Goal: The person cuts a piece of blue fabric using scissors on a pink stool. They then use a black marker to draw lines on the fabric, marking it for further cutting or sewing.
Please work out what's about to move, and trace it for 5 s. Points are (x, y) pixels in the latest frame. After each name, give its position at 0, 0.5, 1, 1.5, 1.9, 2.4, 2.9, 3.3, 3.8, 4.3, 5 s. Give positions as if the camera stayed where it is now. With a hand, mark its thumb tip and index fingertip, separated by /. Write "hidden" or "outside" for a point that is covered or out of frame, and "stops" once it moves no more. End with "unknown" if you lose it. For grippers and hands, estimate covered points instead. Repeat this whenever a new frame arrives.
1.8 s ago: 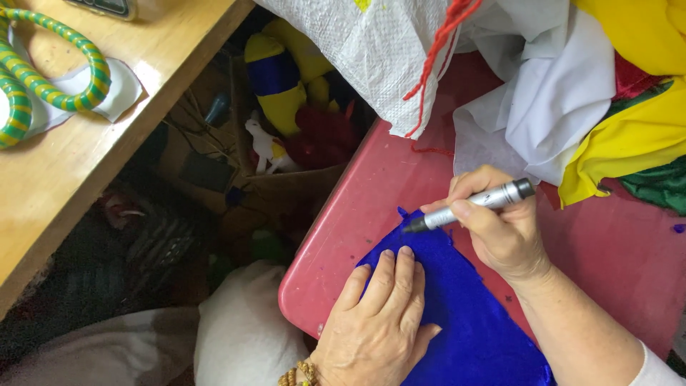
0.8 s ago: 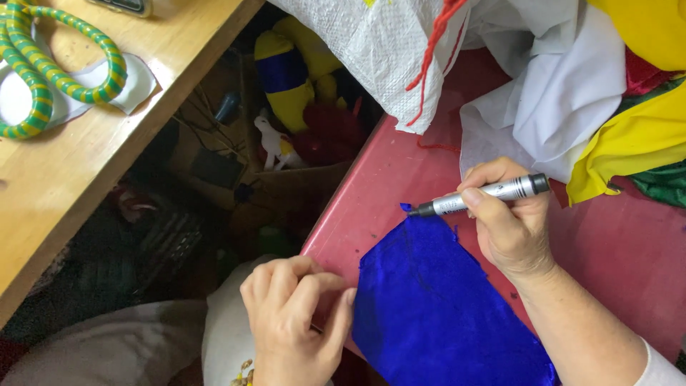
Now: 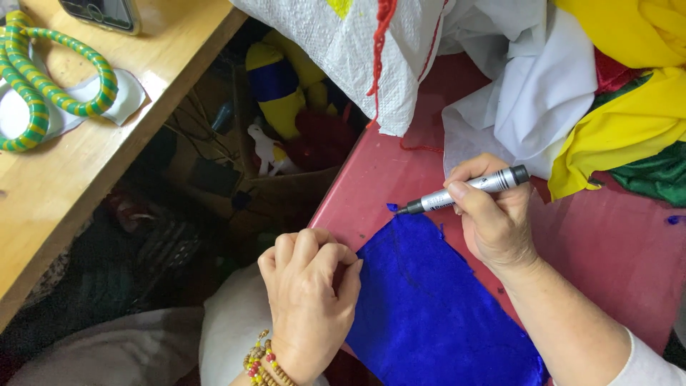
black and silver marker: (463, 192) (463, 190) (463, 188) (456, 190) (455, 189) (455, 198) (450, 203) (454, 194) (453, 195) (460, 188) (462, 190)
left hand: (356, 260)/(351, 265) (358, 257)/(357, 280) (345, 249)/(354, 267) (362, 263)/(362, 271) (362, 244)/(360, 256) (369, 256)/(368, 266) (363, 253)/(369, 256) (369, 253)/(376, 237) (359, 263)/(354, 241) (372, 257)/(373, 236) (364, 240)/(375, 246)
right hand: (456, 186)/(451, 188) (456, 184)/(451, 184) (458, 183)/(452, 183) (451, 188)/(445, 183) (451, 185)/(445, 181) (445, 194)/(442, 191) (435, 202)/(430, 200) (444, 190)/(441, 191) (442, 190)/(440, 193) (453, 182)/(449, 182) (452, 184)/(447, 188)

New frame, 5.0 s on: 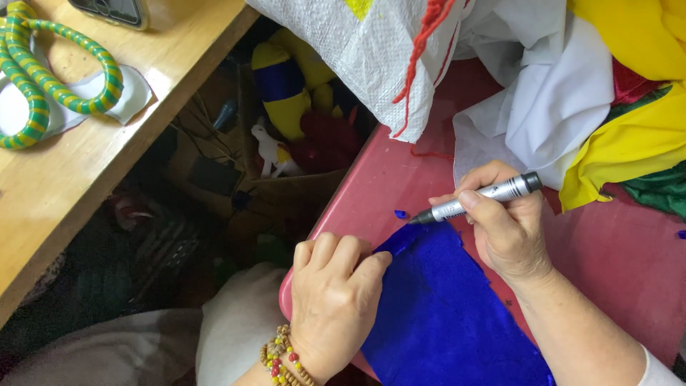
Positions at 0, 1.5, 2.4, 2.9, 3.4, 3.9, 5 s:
black and silver marker: (476, 200) (473, 207) (475, 206) (479, 202) (444, 224) (442, 220) (438, 225)
blue fabric piece: (445, 312) (456, 313) (455, 315) (453, 314) (440, 322) (440, 324) (436, 327)
left hand: (374, 250)/(385, 256) (411, 278)/(418, 259) (412, 275)/(416, 264) (400, 282)/(399, 276) (364, 282)/(362, 272) (359, 284)/(362, 260) (355, 295)/(354, 271)
right hand: (465, 194)/(460, 198) (455, 199)/(456, 203) (459, 199)/(460, 203) (467, 194)/(466, 196) (431, 223)/(427, 219) (428, 218)/(425, 215) (426, 225)/(421, 220)

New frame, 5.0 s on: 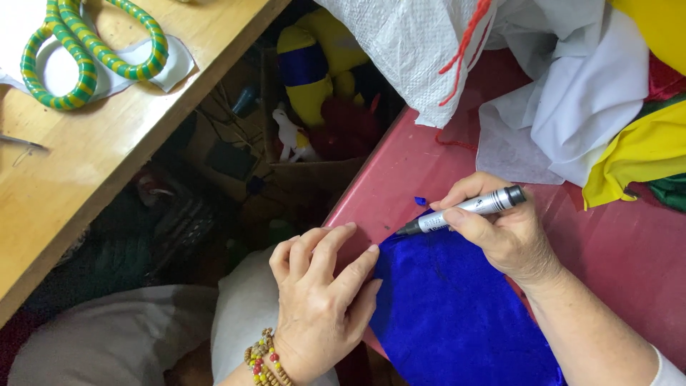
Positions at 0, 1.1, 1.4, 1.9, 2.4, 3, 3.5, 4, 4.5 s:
left hand: (375, 274)/(376, 251) (369, 275)/(379, 253) (370, 275)/(381, 246) (370, 275)/(388, 258) (371, 228)/(382, 248) (370, 229)/(382, 249) (386, 244)/(387, 253) (386, 232)/(388, 246) (390, 252)/(393, 257)

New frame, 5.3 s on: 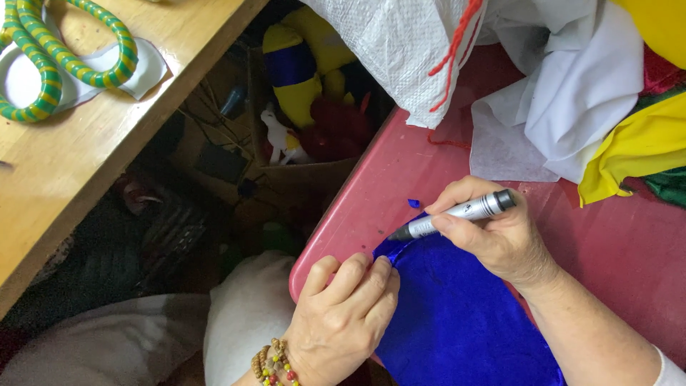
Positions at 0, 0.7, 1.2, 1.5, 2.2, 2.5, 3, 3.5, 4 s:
black and silver marker: (452, 218) (452, 222) (455, 222) (471, 198) (473, 196) (478, 197) (474, 208) (477, 206) (469, 205)
left hand: (392, 282)/(395, 274) (389, 276)/(391, 273) (388, 276)/(391, 275) (397, 275)/(387, 273) (393, 276)/(388, 258) (392, 277)/(379, 251) (392, 279)/(384, 243) (379, 271)/(383, 261) (387, 257)/(386, 244)
right hand: (435, 217)/(432, 214) (435, 224)/(433, 220) (440, 223)/(436, 221) (462, 192)/(460, 193) (462, 190)/(460, 190) (470, 190)/(463, 192) (456, 205)/(455, 205) (462, 200)/(458, 203) (456, 200)/(454, 200)

